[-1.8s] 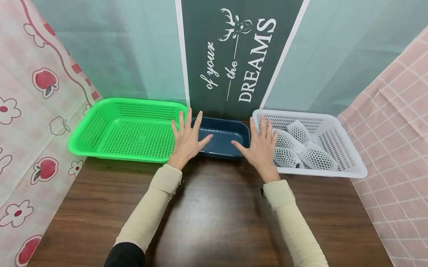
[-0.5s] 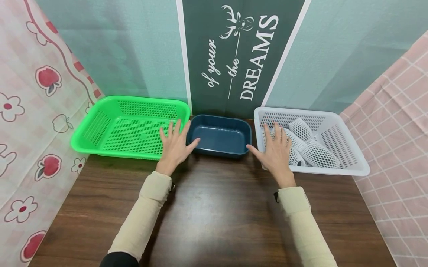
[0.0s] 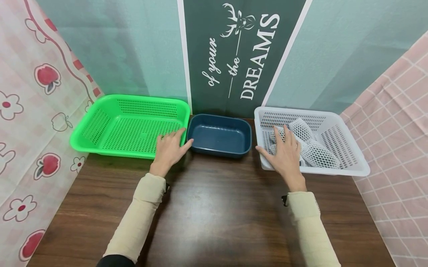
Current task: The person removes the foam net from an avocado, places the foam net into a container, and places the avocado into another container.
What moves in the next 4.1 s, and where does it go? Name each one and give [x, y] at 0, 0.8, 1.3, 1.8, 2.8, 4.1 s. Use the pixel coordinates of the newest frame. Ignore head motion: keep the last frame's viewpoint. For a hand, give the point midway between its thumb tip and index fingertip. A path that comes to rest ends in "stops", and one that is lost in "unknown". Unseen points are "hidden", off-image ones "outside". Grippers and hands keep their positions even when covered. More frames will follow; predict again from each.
white foam net: [286, 152] [286, 152] [286, 152] [286, 152] [287, 144] [280, 133]
dark green avocado: [284, 153] [284, 153] [284, 153] [284, 153] [285, 149] [283, 142]
right hand: [272, 136] [295, 139] [295, 141] [291, 148] [289, 153] [290, 149]

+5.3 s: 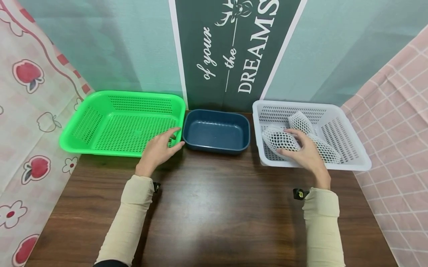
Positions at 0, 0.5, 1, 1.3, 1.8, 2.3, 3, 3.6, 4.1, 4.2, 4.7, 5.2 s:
white foam net: [281, 141] [279, 139] [271, 139] [263, 142] [255, 147] [240, 155] [223, 170] [218, 175] [220, 175] [221, 175] stops
dark green avocado: [282, 141] [281, 139] [273, 139] [265, 142] [257, 148] [242, 156] [225, 171] [220, 175] stops
left hand: [185, 135] [185, 136] [185, 136] [185, 136] [186, 137] [190, 140] [199, 150] [205, 155] [208, 162] [209, 163] [210, 168] [215, 172]
right hand: [287, 141] [283, 139] [276, 140] [269, 143] [260, 148] [244, 157] [228, 172] [223, 177] [228, 178] [228, 178] [231, 179] [232, 179]

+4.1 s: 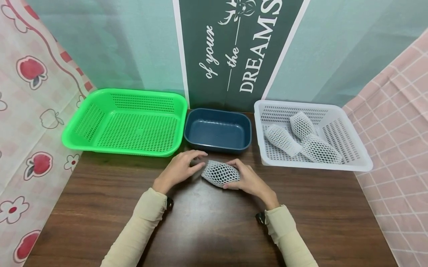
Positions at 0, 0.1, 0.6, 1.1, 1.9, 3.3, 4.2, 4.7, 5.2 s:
white foam net: [221, 174] [221, 173] [224, 174] [225, 174] [225, 174] [229, 163] [235, 138] [235, 127] [233, 126]
dark green avocado: [221, 174] [221, 173] [222, 174] [221, 175] [214, 173] [208, 160] [191, 139] [179, 133] [170, 131]
left hand: [209, 160] [210, 162] [211, 167] [216, 171] [220, 174] [215, 161] [192, 139] [182, 134] [173, 131]
right hand: [229, 177] [229, 177] [232, 178] [232, 178] [232, 178] [240, 164] [252, 139] [250, 129] [248, 130]

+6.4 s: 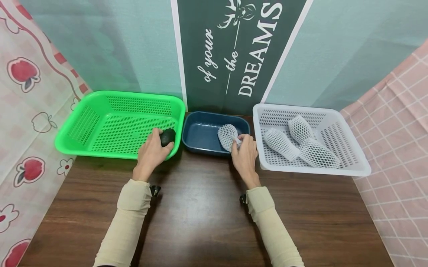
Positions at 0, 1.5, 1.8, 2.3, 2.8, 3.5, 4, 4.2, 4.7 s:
left hand: [169, 136] [171, 140] [170, 138] [176, 136] [181, 141] [180, 145] stops
right hand: [242, 139] [235, 140] [234, 139] [238, 138] [251, 138] [273, 137] [284, 137] [287, 136] [286, 133]

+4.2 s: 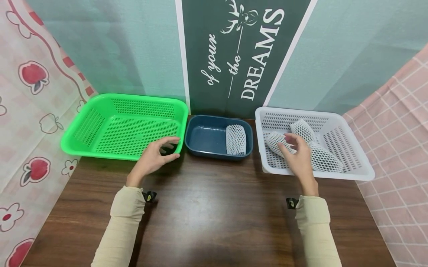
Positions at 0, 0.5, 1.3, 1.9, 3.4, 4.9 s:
white foam net: [278, 143] [278, 143] [274, 141] [272, 143] [274, 137] [248, 147]
dark green avocado: [276, 142] [276, 142] [276, 141] [274, 144] [278, 137] [251, 148]
right hand: [289, 139] [289, 136] [283, 139] [280, 145] [287, 139] [258, 149]

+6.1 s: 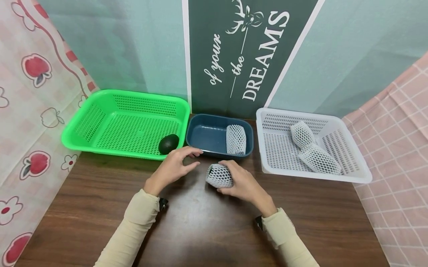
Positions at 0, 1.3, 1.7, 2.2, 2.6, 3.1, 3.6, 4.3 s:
white foam net: [219, 176] [219, 181] [220, 181] [221, 182] [221, 182] [220, 180] [223, 175] [229, 160]
dark green avocado: [219, 176] [217, 180] [216, 180] [212, 180] [211, 180] [207, 177] [203, 171] [198, 159]
left hand: [204, 160] [212, 180] [215, 179] [216, 181] [217, 181] [214, 179] [209, 172] [201, 161]
right hand: [222, 178] [225, 185] [227, 185] [228, 186] [227, 185] [229, 184] [235, 180] [243, 165]

